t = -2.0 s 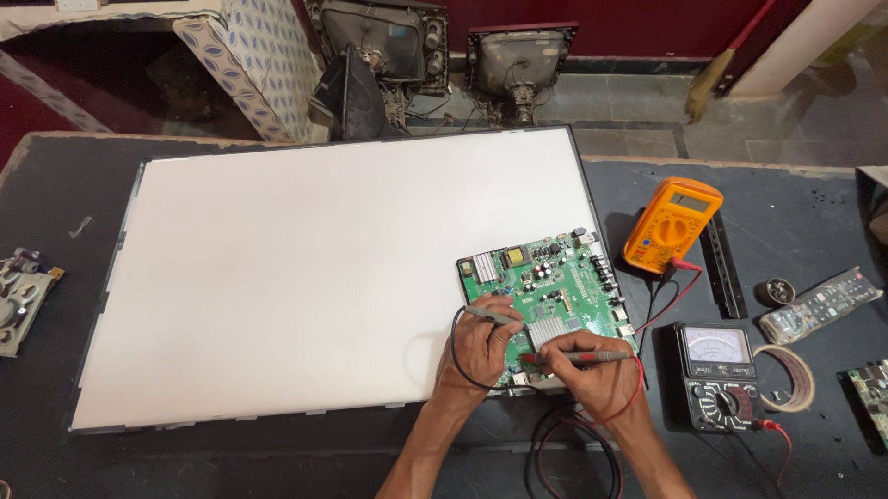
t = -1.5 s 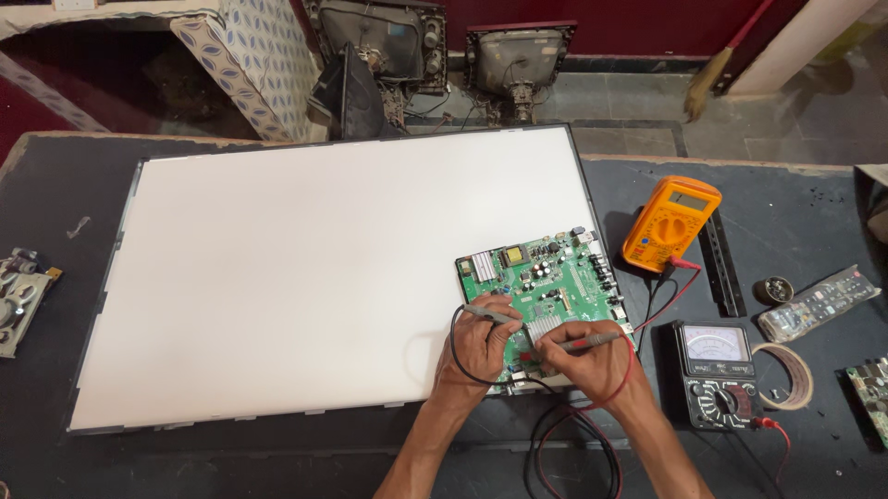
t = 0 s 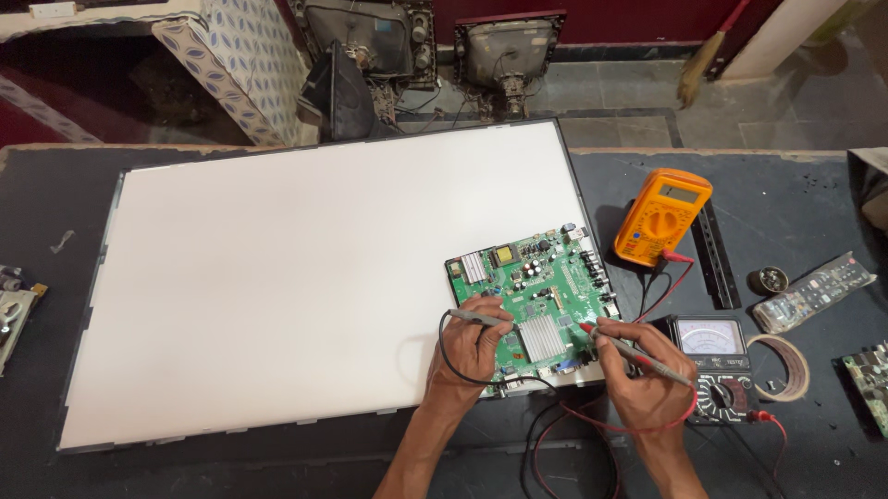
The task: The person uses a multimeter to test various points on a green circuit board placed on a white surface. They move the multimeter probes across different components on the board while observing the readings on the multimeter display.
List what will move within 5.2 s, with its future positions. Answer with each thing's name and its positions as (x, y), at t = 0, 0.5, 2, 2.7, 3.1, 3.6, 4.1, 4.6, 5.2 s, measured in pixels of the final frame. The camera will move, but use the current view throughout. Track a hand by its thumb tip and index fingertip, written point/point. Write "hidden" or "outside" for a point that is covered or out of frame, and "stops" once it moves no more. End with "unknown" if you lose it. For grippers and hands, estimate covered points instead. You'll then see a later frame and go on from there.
gray multimeter probe with red tip and red lead: (637, 353) (640, 362) (624, 362) (622, 364) (619, 366) (618, 362) (565, 368) (563, 373) (595, 343)
right hand: (603, 338)/(604, 328) (609, 342)/(610, 336) (597, 347)/(596, 338) (596, 349)/(597, 339) (592, 350)/(595, 340) (592, 348)/(594, 336) (544, 355)/(541, 342) (539, 359)/(540, 345) (569, 328)/(571, 314)

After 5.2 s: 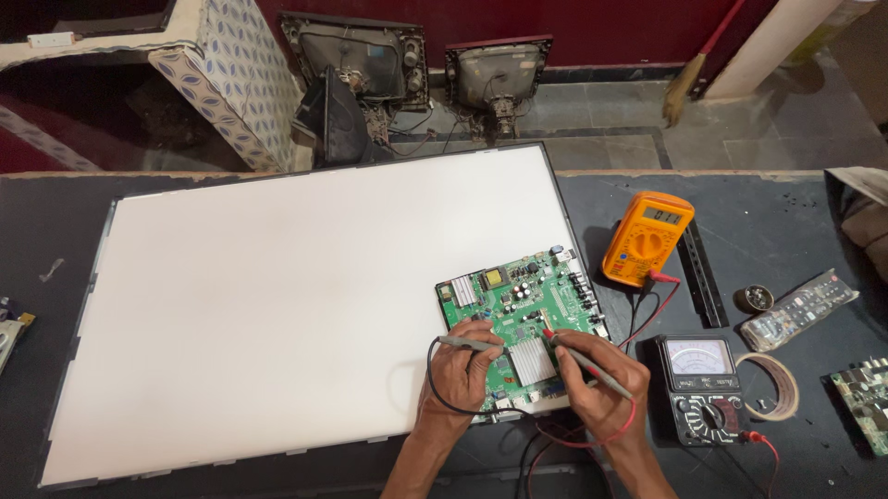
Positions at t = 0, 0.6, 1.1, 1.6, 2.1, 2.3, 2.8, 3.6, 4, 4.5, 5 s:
right hand: (561, 349)/(562, 335) (562, 351)/(561, 338) (561, 349)/(560, 337) (560, 350)/(559, 337) (561, 350)/(560, 338) (560, 350)/(559, 338) (560, 350)/(560, 338) (562, 347)/(561, 335) (561, 347)/(560, 333) (561, 348)/(560, 334) (553, 372)/(549, 364)

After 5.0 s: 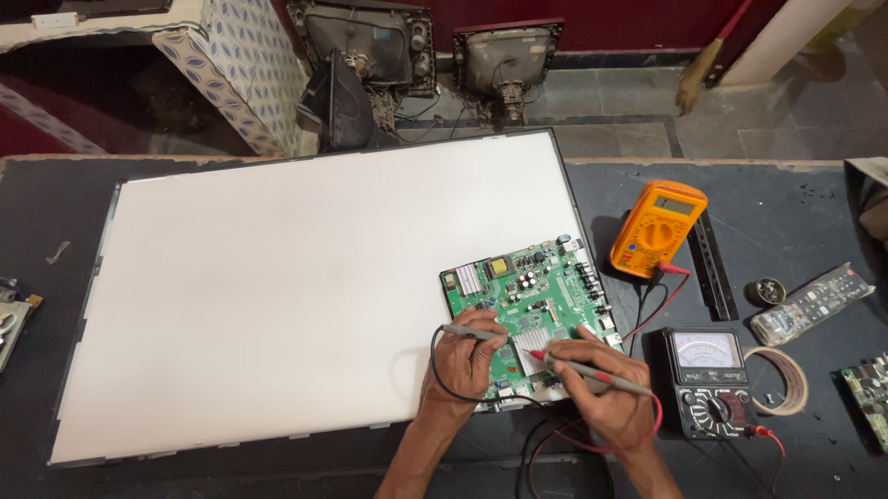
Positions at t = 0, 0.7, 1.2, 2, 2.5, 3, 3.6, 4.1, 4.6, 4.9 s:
gray multimeter probe with red tip and red lead: (587, 371) (605, 373) (596, 347) stops
gray multimeter probe with black lead: (473, 331) (491, 382) stops
left hand: (500, 334)/(501, 336) (519, 385)/(517, 380) stops
right hand: (557, 363)/(553, 354) (573, 363)/(571, 354) (569, 335)/(568, 328) stops

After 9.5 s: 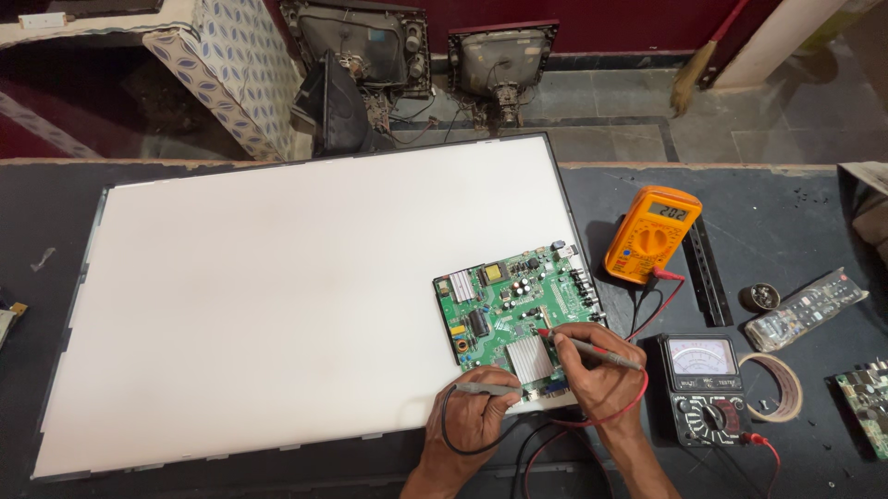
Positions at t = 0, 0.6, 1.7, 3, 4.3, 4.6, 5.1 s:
gray multimeter probe with red tip and red lead: (590, 348) (590, 345) (570, 356) stops

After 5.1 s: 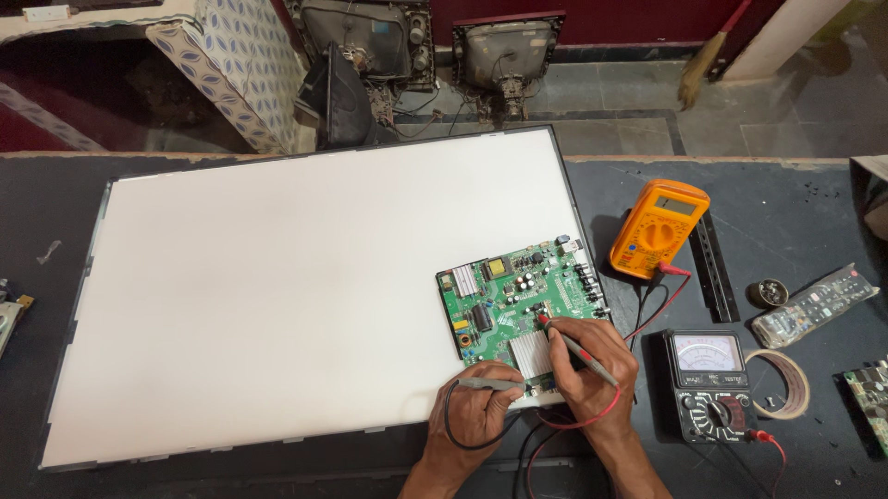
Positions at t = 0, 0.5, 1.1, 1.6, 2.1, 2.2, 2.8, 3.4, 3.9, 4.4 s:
gray multimeter probe with red tip and red lead: (579, 351) (567, 359) (582, 361) (645, 372) (629, 378) stops
gray multimeter probe with black lead: (491, 383) (490, 383) (489, 385) (487, 379) (455, 367) (454, 368) (457, 359) (461, 374) (455, 381) (457, 373)
left hand: (517, 385)/(512, 385) (518, 386)/(513, 384) (519, 386)/(511, 383) (513, 385)/(512, 387) (489, 373)/(492, 370) (487, 372)/(490, 369) (486, 369)/(487, 369) (493, 373)/(491, 373) (497, 375)/(494, 372) (489, 373)/(489, 372)
right hand: (553, 336)/(554, 324) (549, 336)/(550, 324) (559, 337)/(560, 329) (640, 379)/(635, 331) (714, 472)/(704, 434) outside/(753, 492) (731, 493)/(725, 447) (708, 413)/(714, 390) (645, 399)/(650, 378) (620, 411)/(632, 381)

